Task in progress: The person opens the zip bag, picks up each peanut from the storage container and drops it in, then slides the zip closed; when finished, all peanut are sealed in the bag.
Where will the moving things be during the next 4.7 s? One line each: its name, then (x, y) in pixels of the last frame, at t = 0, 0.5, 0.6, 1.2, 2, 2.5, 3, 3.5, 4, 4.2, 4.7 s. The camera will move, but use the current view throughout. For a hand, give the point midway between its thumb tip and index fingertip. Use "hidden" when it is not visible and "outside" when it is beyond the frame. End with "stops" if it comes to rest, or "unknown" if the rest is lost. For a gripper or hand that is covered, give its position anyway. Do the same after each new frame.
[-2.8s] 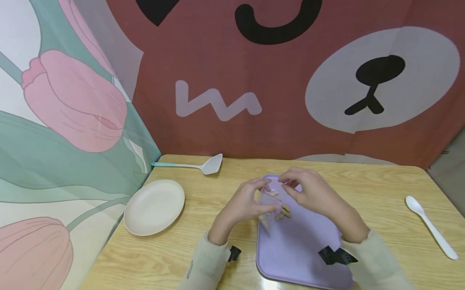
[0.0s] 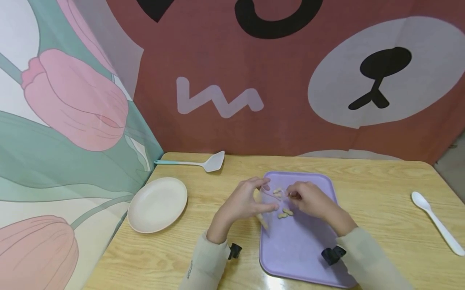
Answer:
clear zip bag: (267, 207) (269, 208) (270, 208) (272, 208) (268, 203) (260, 199) (256, 195) (253, 182) (251, 180) stops
peanut in shell: (290, 197) (289, 182) (289, 180) (279, 179) hidden hidden hidden hidden hidden hidden hidden
left hand: (276, 193) (278, 194) (278, 194) (280, 191) (277, 187) (271, 185) (265, 181) (259, 174) (255, 171) stops
right hand: (292, 199) (291, 186) (290, 184) (282, 181) (280, 179) (292, 182) (295, 189) (291, 202) (287, 210) stops

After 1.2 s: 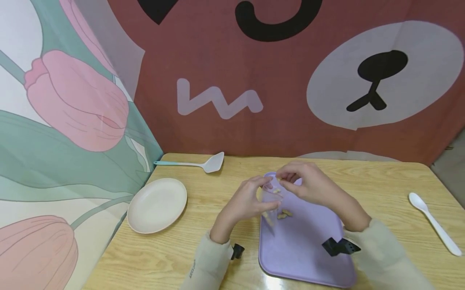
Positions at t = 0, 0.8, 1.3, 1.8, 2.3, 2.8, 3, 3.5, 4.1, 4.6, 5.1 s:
clear zip bag: (271, 208) (267, 203) (259, 200) (255, 196) (252, 183) stops
peanut in shell: (287, 213) (287, 213) (287, 213) (287, 213) (287, 213) (286, 210) (286, 211) (286, 210) (286, 210) (286, 210) (285, 187)
left hand: (279, 191) (277, 187) (270, 185) (265, 182) (258, 174) (255, 171) stops
right hand: (281, 182) (279, 180) (291, 182) (294, 190) (290, 203) (286, 210) (285, 211) (287, 212) (287, 212) (287, 213) (287, 191)

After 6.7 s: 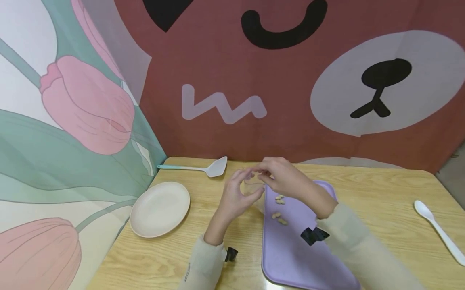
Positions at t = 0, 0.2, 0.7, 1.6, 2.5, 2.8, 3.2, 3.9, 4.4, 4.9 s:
peanut in shell: (280, 201) (280, 201) (280, 201) (279, 200) (279, 200) (282, 191) (287, 181) (283, 168) (272, 161) (263, 164)
right hand: (257, 176) (259, 174) (276, 176) (284, 201) (283, 203) (287, 194) (288, 183) (284, 170) (274, 164) (264, 167)

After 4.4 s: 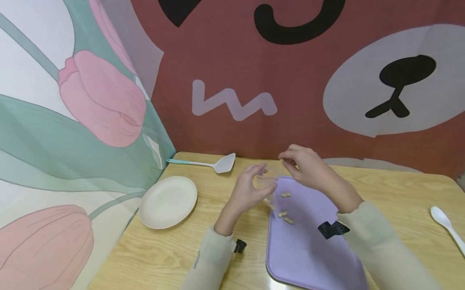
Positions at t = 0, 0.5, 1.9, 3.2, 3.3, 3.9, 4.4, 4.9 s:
peanut in shell: (281, 160) (271, 163) (266, 173) hidden hidden hidden hidden hidden
right hand: (283, 163) (273, 166) (270, 174) (286, 192) (285, 193) (288, 197) (286, 196) (287, 193)

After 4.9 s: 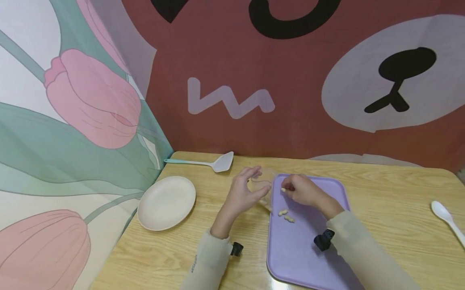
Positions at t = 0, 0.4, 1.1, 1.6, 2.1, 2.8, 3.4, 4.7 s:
peanut in shell: (284, 189) (285, 185) (284, 170) (275, 168) (266, 172) hidden hidden hidden
right hand: (286, 191) (287, 186) (286, 174) (278, 171) (269, 174) (275, 171) (290, 184) (281, 213)

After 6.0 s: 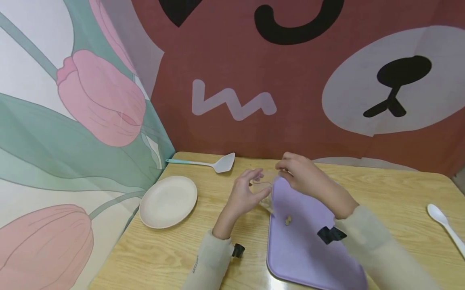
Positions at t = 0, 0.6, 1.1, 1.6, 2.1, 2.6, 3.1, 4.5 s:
peanut in shell: (279, 171) (263, 174) hidden hidden hidden hidden hidden hidden
right hand: (280, 173) (265, 175) (264, 177) (269, 173) (283, 172) (293, 188) (289, 215) (289, 221)

